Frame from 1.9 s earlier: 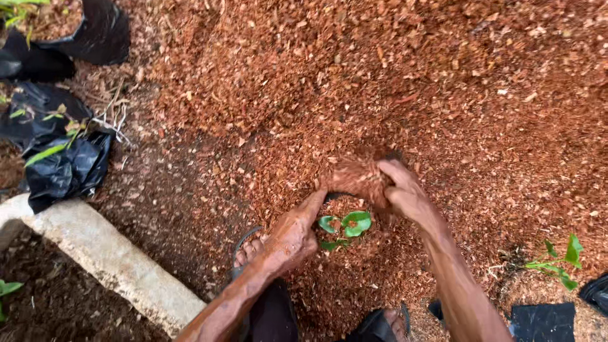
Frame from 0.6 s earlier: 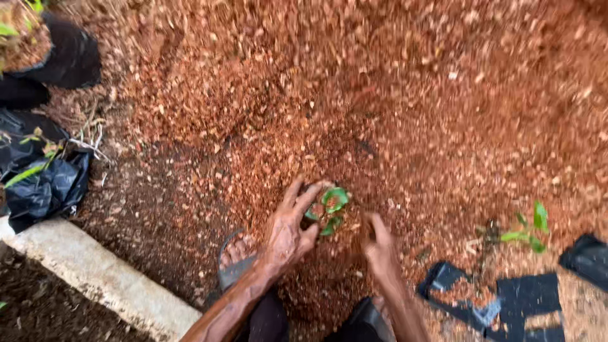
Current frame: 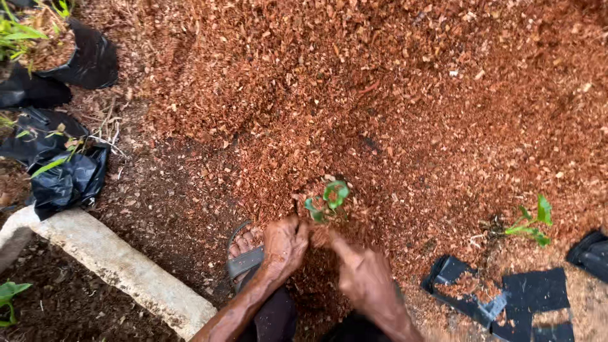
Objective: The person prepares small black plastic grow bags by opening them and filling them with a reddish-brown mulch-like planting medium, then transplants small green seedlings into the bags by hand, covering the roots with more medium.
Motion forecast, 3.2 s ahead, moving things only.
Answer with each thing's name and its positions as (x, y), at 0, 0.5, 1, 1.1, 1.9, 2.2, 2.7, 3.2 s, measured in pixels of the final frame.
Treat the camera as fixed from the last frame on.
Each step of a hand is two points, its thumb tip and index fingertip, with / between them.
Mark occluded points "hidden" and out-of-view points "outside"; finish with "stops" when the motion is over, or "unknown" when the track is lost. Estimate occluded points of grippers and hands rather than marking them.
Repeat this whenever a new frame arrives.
black plastic grow bag: (325, 207) (325, 208) (325, 208) (330, 218) (331, 215) (331, 199) (339, 212) (325, 219)
left hand: (304, 232)/(297, 247) (303, 265)/(308, 244) (294, 231)/(287, 199) (303, 228)/(290, 193) (323, 228)/(323, 195) (308, 228)/(319, 208) (323, 238)/(344, 222) (311, 229)/(297, 187)
right hand: (351, 266)/(334, 238) (346, 274)/(352, 254) (374, 244)/(372, 209) (371, 238)/(372, 205) (365, 253)/(353, 232) (358, 265)/(332, 233) (383, 239)/(382, 202) (354, 233)/(354, 200)

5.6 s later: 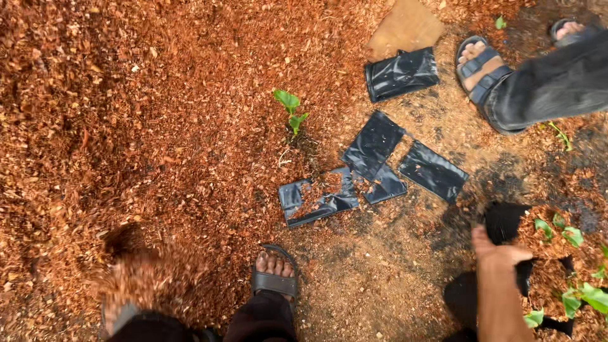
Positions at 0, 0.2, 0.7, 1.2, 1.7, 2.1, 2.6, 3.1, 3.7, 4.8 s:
black plastic grow bag: (374, 144) (374, 144) (419, 179) (333, 234) (346, 237) (330, 217) (340, 221) (354, 223) (396, 253) (298, 209)
left hand: (260, 257)/(268, 268) (268, 262)/(277, 270) (105, 320)/(107, 281) (338, 234)/(331, 246) (337, 225)/(328, 240) (292, 223)/(292, 222) (303, 216)/(311, 199) (323, 215)/(341, 203) (358, 278)/(389, 286) (259, 229)/(280, 205)
right hand: (534, 261)/(508, 245) (422, 198)/(425, 191) (432, 204)/(433, 203) (342, 246)/(347, 253) (363, 230)/(356, 240) (383, 211)/(374, 216) (394, 221)/(382, 223) (371, 244)/(355, 230) (358, 248)/(353, 224) (359, 250)/(336, 265)

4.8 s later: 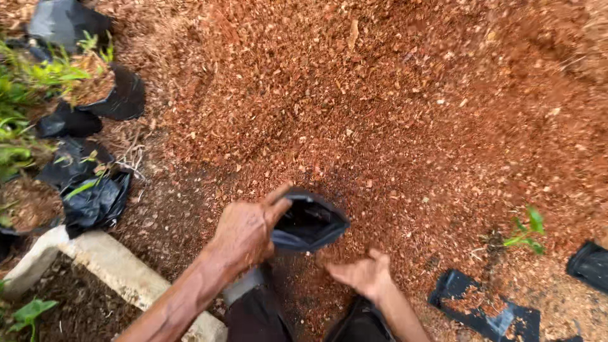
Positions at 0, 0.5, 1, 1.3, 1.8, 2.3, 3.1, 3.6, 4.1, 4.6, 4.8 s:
black plastic grow bag: (308, 222) (324, 217) (328, 213) (325, 204) (258, 158) (307, 193) (319, 188) (318, 194) (324, 209) (316, 200) (319, 207)
left hand: (262, 238)/(286, 212) (284, 235)/(309, 199) (304, 213)/(300, 206) (313, 200)/(310, 179) (261, 211)/(282, 159) (287, 210)/(290, 169) (291, 223)/(302, 176) (296, 218)/(306, 175) (306, 220)/(306, 178) (297, 232)/(318, 203) (299, 225)/(313, 199)
right hand: (370, 254)/(344, 267) (392, 138)/(380, 135) (347, 171)/(353, 175) (333, 219)/(336, 214) (347, 172)/(324, 178) (344, 152)/(337, 157) (357, 45)/(371, 28) (378, 142)/(382, 146) (334, 213)/(335, 185) (314, 236)/(326, 231) (349, 244)/(342, 230)

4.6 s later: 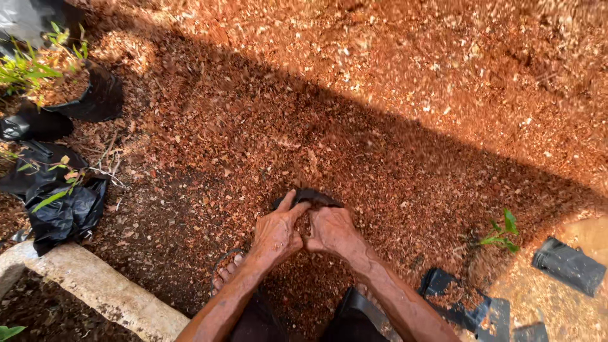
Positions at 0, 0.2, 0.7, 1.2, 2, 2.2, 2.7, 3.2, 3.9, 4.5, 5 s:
black plastic grow bag: (307, 211) (310, 218) (264, 195) (310, 224) (308, 229) (305, 233) (313, 228) (311, 223) (315, 233) (332, 227) (304, 231)
green seedling with white roots: (500, 234) (500, 234) (500, 234) (500, 234) (500, 234) (500, 234) (500, 234) (500, 234) (500, 234) (479, 214) (458, 207)
left hand: (290, 245)/(310, 214) (290, 237)/(304, 210) (256, 240)/(278, 198) (298, 256)/(315, 216) (304, 267)/(328, 239) (303, 268)/(326, 243) (288, 253)/(291, 207) (281, 250)/(281, 205) (286, 252)/(288, 206) (309, 256)/(316, 221) (309, 255)/(311, 249)
right hand: (306, 248)/(318, 242) (344, 256)/(336, 241) (330, 264)/(322, 238) (345, 235)/(345, 206) (330, 267)/(334, 243) (326, 262)/(321, 248) (320, 240)/(319, 244) (313, 269)/(299, 249) (310, 277)/(300, 252) (453, 231)/(457, 235) (427, 232)/(412, 213)

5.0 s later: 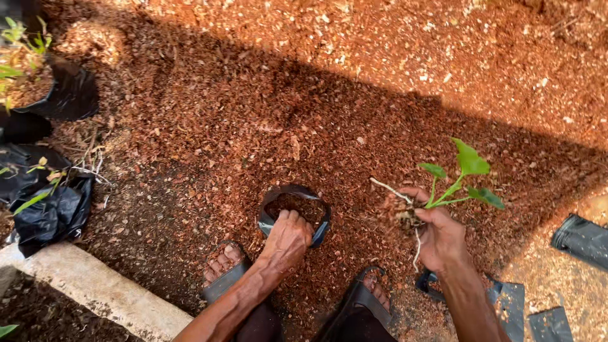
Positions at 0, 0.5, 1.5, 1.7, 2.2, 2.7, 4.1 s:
green seedling with white roots: (450, 187) (329, 172) (267, 244) stops
left hand: (299, 240)/(302, 234) (281, 230)/(281, 217) (261, 223)/(285, 187) (267, 225)/(283, 185) (270, 223)/(290, 185) (270, 220)/(290, 189) (286, 225)/(282, 187)
right hand: (419, 215)/(405, 194) (320, 201)/(320, 181) (324, 220)/(295, 195) (365, 176)/(371, 144) (363, 214)/(347, 193) (340, 167)/(326, 149) (393, 205)/(404, 190)

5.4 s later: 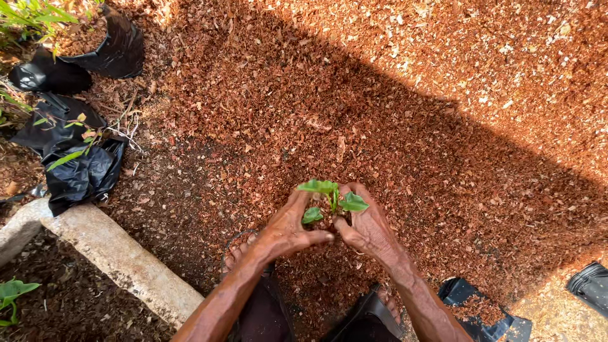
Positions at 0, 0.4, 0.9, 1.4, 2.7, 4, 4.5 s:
black plastic grow bag: (328, 220) (332, 223) (337, 219) (346, 207) (344, 210) (336, 222) (336, 213)
green seedling with white roots: (331, 199) (328, 192) (342, 194) (359, 182) (359, 189) (353, 221) (353, 221)
left hand: (331, 237)/(317, 187) (317, 219)/(309, 184) (321, 225)/(309, 192) (326, 207)/(324, 179) (320, 224)/(315, 190) (319, 241)/(308, 224) (310, 235)/(299, 255)
right hand: (337, 224)/(342, 194) (388, 207)/(386, 176) (418, 215)/(407, 194) (389, 226)/(386, 212) (391, 250)/(398, 235) (376, 250)/(371, 255) (354, 278)/(337, 248)

